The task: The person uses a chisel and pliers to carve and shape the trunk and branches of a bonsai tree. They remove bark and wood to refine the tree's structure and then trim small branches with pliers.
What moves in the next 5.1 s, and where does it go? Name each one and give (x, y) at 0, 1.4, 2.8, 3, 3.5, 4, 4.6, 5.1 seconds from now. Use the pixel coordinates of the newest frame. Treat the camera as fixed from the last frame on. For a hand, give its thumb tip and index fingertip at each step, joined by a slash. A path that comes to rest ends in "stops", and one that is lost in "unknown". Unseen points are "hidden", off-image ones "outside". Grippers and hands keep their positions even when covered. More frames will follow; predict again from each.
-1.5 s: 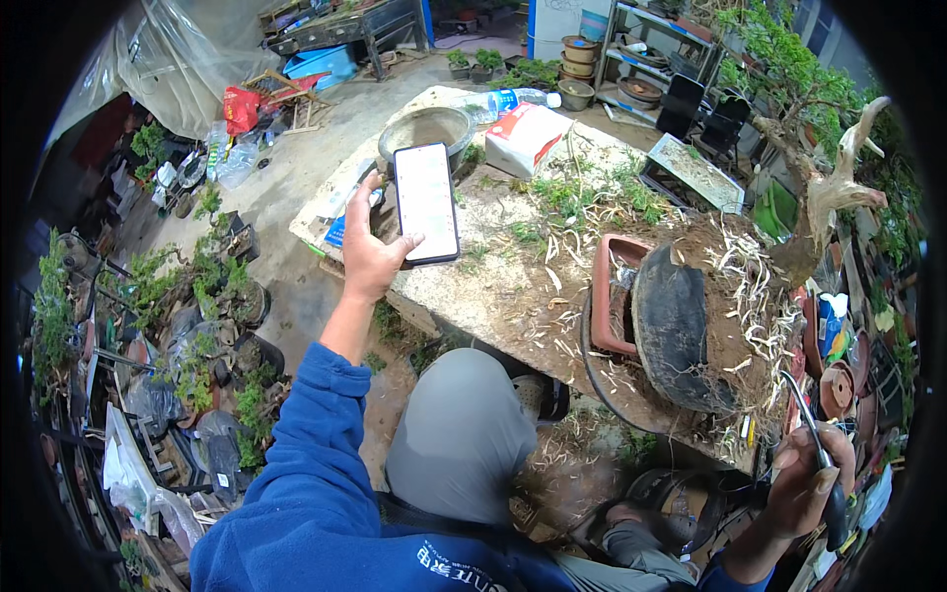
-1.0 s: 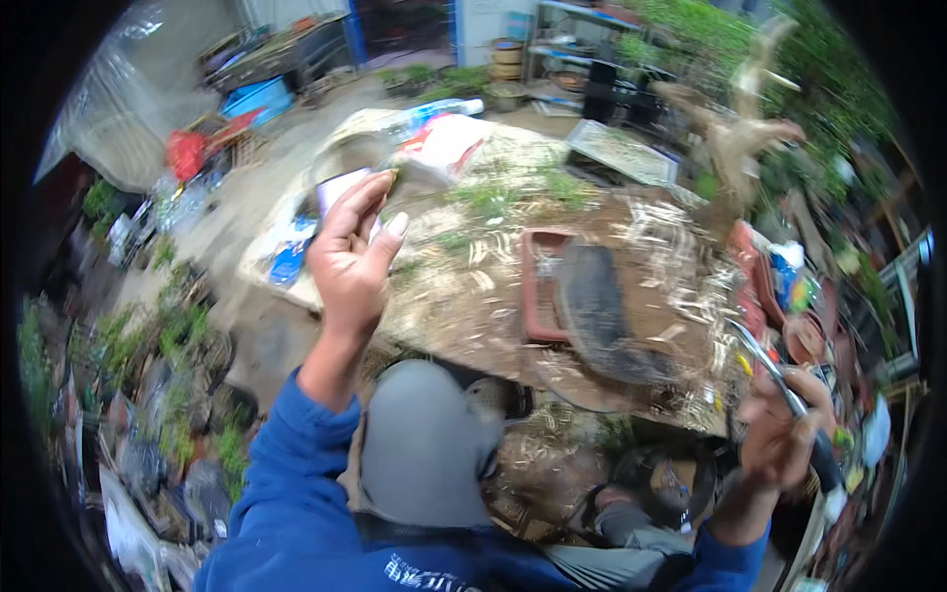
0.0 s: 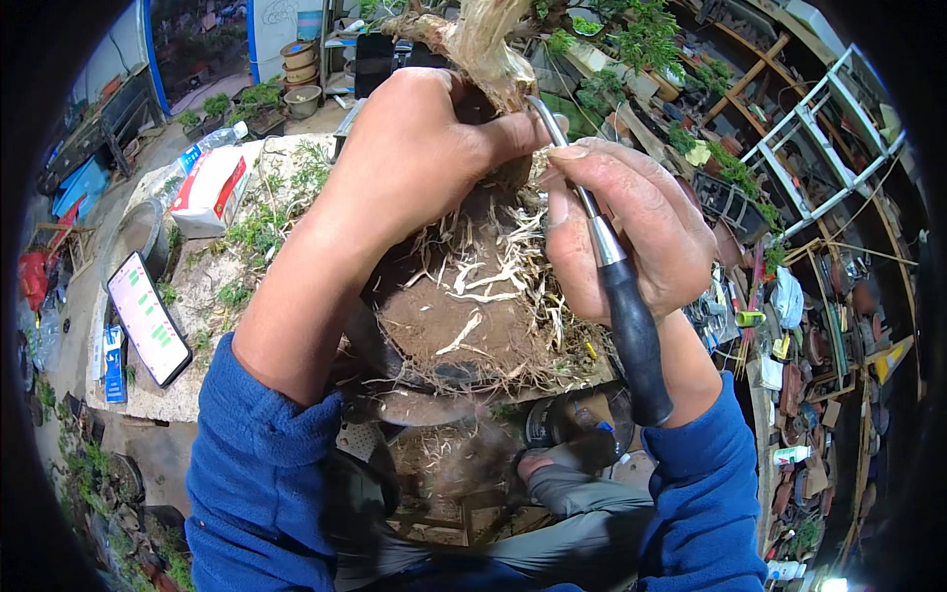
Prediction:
black-handled carving chisel: (611, 259) (585, 255) (592, 241) (601, 266) (617, 289) (602, 250) (606, 270) (654, 300)
bonsai tree with root ball: (496, 133) (492, 113) (492, 103) (495, 106) (493, 120) (490, 109) (502, 117) (501, 137)
left hand: (534, 127)/(511, 124) (529, 127)/(502, 132) (507, 128)/(481, 125) (522, 133)/(491, 134) (530, 160)/(487, 130) (506, 122)/(475, 118) (521, 145)/(487, 130) (526, 180)/(498, 149)
right hand: (570, 186)/(571, 151) (517, 173)/(531, 151) (517, 174)/(536, 157) (529, 172)/(536, 157) (554, 209)/(563, 194) (530, 164)/(534, 159) (548, 183)/(555, 174) (573, 226)/(589, 209)

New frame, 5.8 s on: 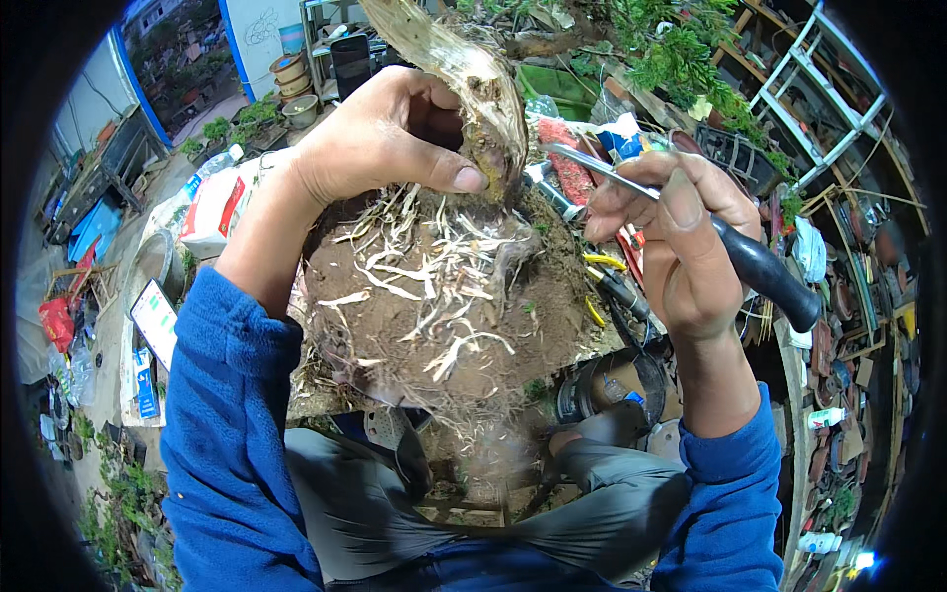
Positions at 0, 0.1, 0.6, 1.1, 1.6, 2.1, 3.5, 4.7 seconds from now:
black-handled carving chisel: (704, 226) (702, 225) (721, 277) (695, 285) (659, 332) (660, 330) (722, 226) (721, 236)
bonsai tree with root ball: (493, 160) (495, 159) (492, 173) (484, 188) (490, 189) (493, 188) (512, 167) (512, 150)
left hand: (473, 185)/(480, 140) (481, 189)/(481, 144) (492, 225)/(484, 162) (508, 268)/(471, 181) (512, 273)/(488, 193) (516, 262)/(489, 187) (542, 235)/(479, 173) (550, 206)/(527, 169)
right hand: (664, 183)/(634, 149) (639, 199)/(625, 162) (672, 247)/(652, 206) (610, 274)/(613, 249) (576, 308)/(586, 290) (575, 313)/(585, 287) (624, 197)/(618, 193) (621, 201)/(617, 191)

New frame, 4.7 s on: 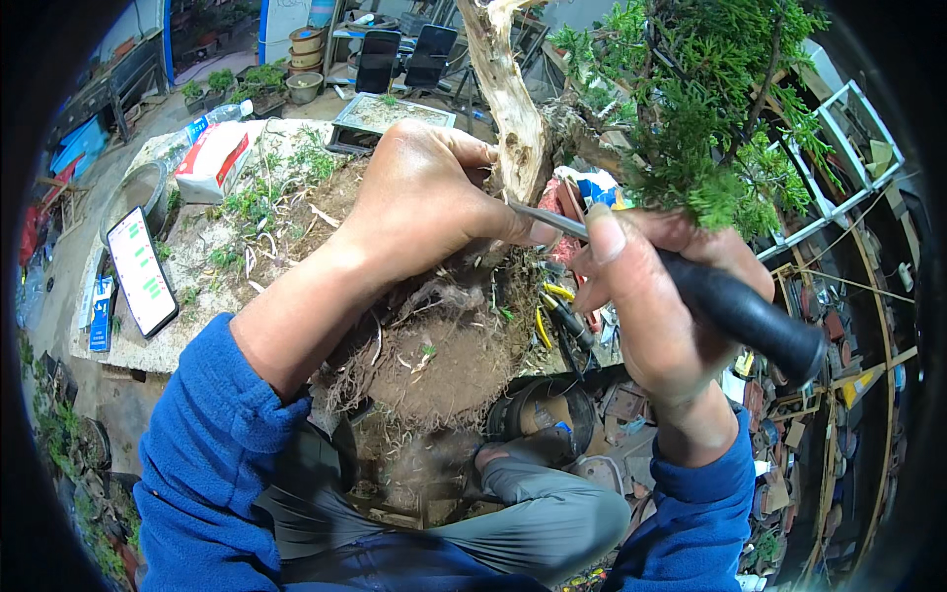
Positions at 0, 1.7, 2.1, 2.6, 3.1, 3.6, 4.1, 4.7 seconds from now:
black-handled carving chisel: (673, 271) (675, 219) (678, 226) (640, 224) (690, 211) (663, 143) (593, 311) (595, 299)
bonsai tree with root ball: (521, 178) (520, 159) (524, 163) (521, 145) (524, 162) (527, 163) (527, 159) (520, 167)
left hand: (540, 230)/(527, 196) (544, 201)/(516, 180) (543, 200)/(521, 172) (534, 178)/(516, 175) (547, 199)/(520, 174) (554, 194)/(516, 178) (531, 187)/(513, 170) (517, 132)/(518, 130)
right hand: (607, 234)/(603, 227) (620, 204)/(614, 191) (610, 207)/(603, 197) (541, 179)/(549, 165) (619, 183)/(622, 181) (563, 151)/(572, 155) (544, 234)/(545, 227) (542, 223)/(539, 205)

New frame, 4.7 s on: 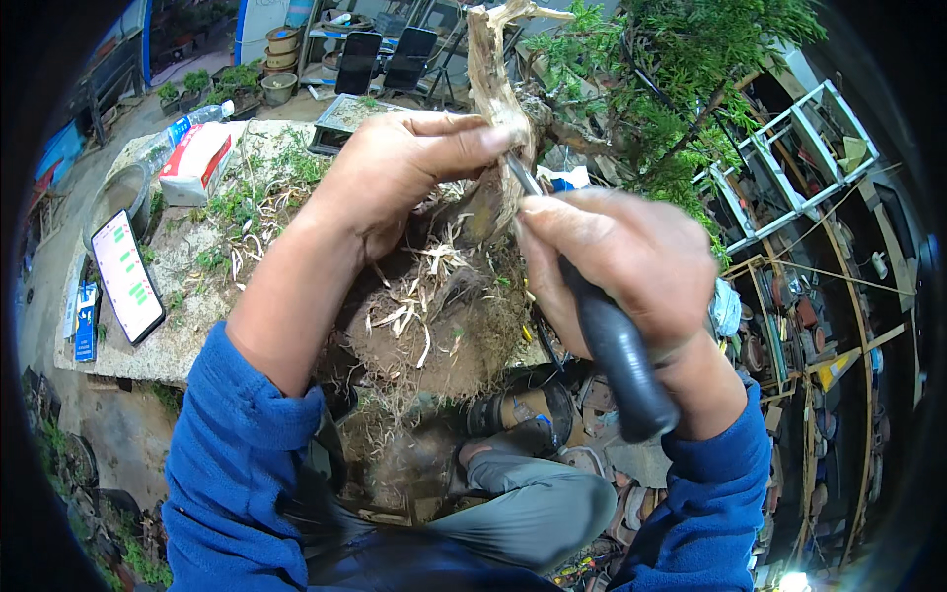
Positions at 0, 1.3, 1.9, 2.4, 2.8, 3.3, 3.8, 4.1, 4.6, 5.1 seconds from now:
black-handled carving chisel: (583, 289) (680, 197) (654, 133) (635, 110) (646, 164) (626, 161) (611, 214) (637, 179) (618, 210) (588, 244)
bonsai tree with root ball: (506, 170) (511, 179) (512, 157) (506, 146) (510, 148) (508, 151) (502, 143) stops
left hand: (506, 138)/(503, 135) (483, 213)/(463, 178) (531, 182)/(479, 168) (533, 178)/(480, 171) (531, 186)/(476, 179) (536, 185)/(495, 163) (526, 177)/(492, 165) (531, 174)/(493, 156) (500, 166)/(473, 168) (514, 168)/(498, 158)
right hand: (533, 222)/(534, 206) (626, 170)/(617, 166) (584, 120)/(576, 132) (593, 108)/(570, 122) (594, 152)/(578, 140) (610, 142)/(577, 148) (560, 190)/(568, 168) (574, 163)/(573, 167) (531, 170)/(541, 165) (536, 199)/(544, 184)

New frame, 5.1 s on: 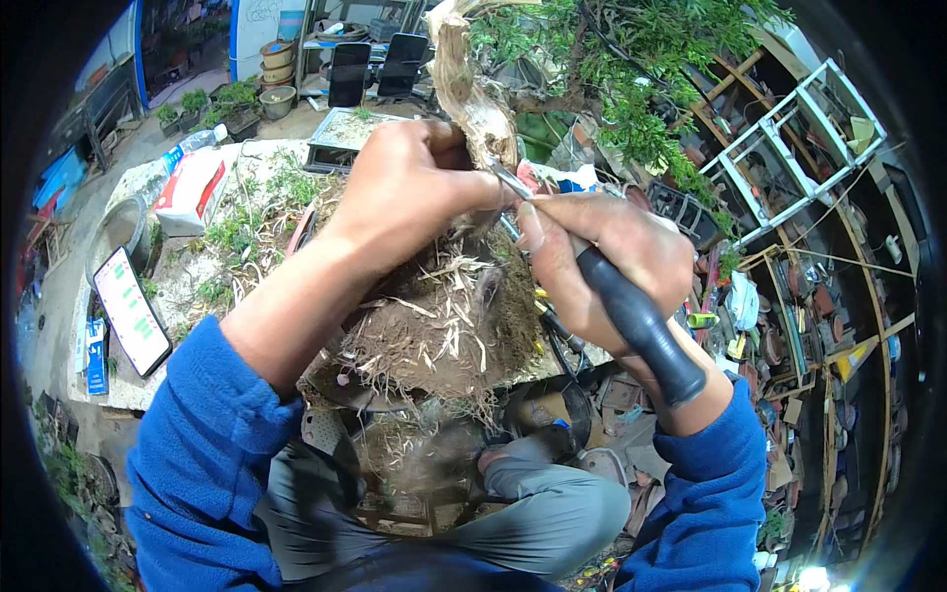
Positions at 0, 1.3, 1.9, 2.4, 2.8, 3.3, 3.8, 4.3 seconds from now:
black-handled carving chisel: (592, 266) (634, 145) (559, 300) (574, 287) (483, 344) (643, 187) (591, 238) (572, 273)
left hand: (508, 183)/(492, 172) (504, 178)/(476, 159) (526, 179)/(475, 169) (500, 164)/(492, 160) (394, 93)/(457, 111) (516, 164)/(492, 129) (513, 156)/(487, 149) (510, 154)/(501, 148)
right hand: (532, 219)/(539, 203) (542, 141)/(553, 167) (507, 223)/(510, 212) (515, 234)/(517, 214) (451, 288)/(438, 238) (540, 154)/(538, 165) (512, 179)/(518, 179) (521, 210)/(514, 186)

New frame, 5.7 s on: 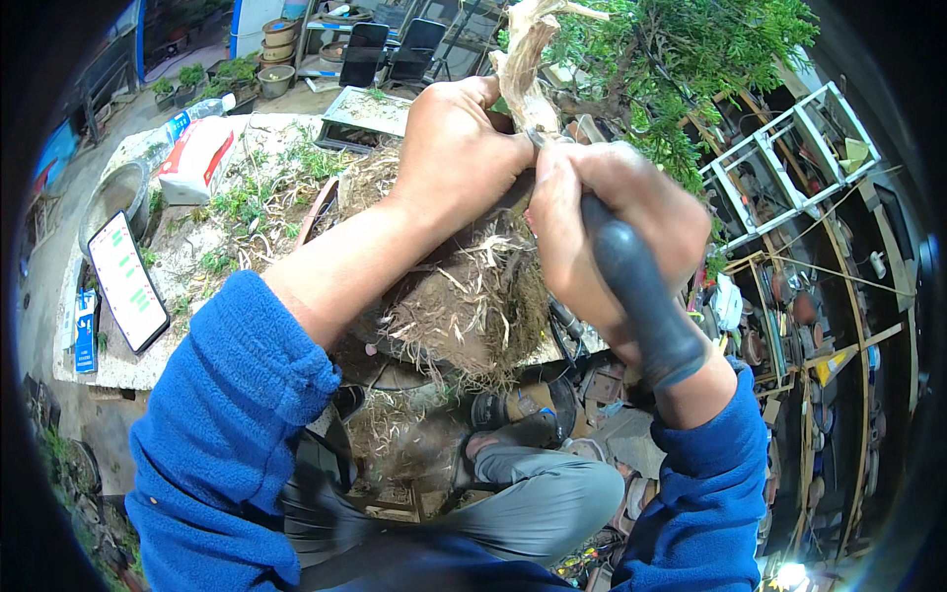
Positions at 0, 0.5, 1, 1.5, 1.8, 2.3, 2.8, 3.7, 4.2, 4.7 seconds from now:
black-handled carving chisel: (607, 237) (602, 249) (599, 261) (581, 267) (558, 281) (523, 327) (665, 200) (580, 250) (583, 261) (622, 241)
bonsai tree with root ball: (536, 133) (530, 159) (526, 166) (522, 164) (522, 165) (528, 169) (532, 151) (536, 138) (532, 146) (531, 160)
left hand: (552, 136)/(544, 111) (534, 143)/(536, 111) (539, 101)/(533, 104) (539, 117)/(541, 92) (535, 122)/(533, 89) (457, 85)/(506, 70) (557, 155)/(527, 94) (553, 137)/(543, 116) (565, 151)/(545, 112) (531, 106)/(533, 106)
right hand: (549, 161)/(553, 158) (555, 202)/(559, 181) (558, 197)/(562, 174) (546, 200)/(548, 179) (535, 218)/(531, 189) (507, 247)/(508, 217) (596, 155)/(592, 153) (540, 163)/(545, 160) (552, 200)/(550, 178) (576, 181)/(573, 168)

